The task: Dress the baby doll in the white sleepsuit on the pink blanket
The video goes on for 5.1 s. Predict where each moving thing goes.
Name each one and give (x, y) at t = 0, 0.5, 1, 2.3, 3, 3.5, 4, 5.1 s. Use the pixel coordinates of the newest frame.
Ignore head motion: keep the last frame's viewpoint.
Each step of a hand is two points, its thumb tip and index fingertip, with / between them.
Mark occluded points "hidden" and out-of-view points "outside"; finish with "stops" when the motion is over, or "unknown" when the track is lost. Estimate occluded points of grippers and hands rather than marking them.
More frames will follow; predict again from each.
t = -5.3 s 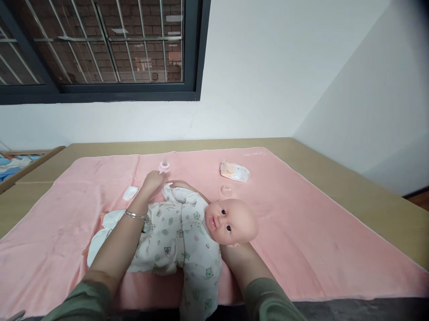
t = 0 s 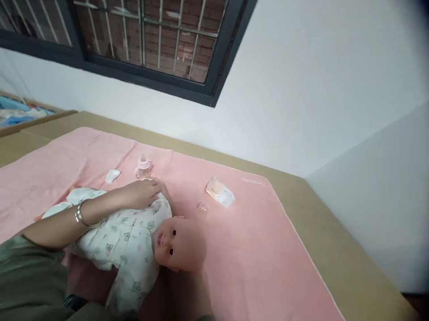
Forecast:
baby doll in white sleepsuit: (127, 236) (127, 232) (128, 236) (131, 224) stops
left hand: (158, 195)/(160, 197) (161, 208)/(168, 215) (160, 212)/(165, 215) outside/(59, 314) outside unknown

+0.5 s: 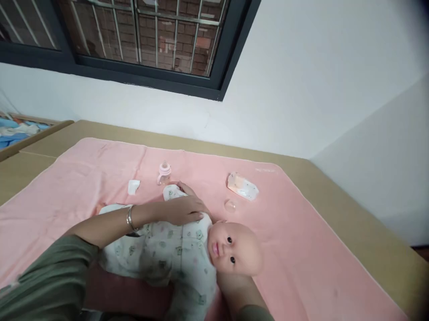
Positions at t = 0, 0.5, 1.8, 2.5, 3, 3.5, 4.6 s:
baby doll in white sleepsuit: (171, 245) (169, 248) (169, 235) (169, 235) (171, 237) stops
left hand: (205, 215)/(212, 221) (202, 219)/(205, 221) outside outside unknown

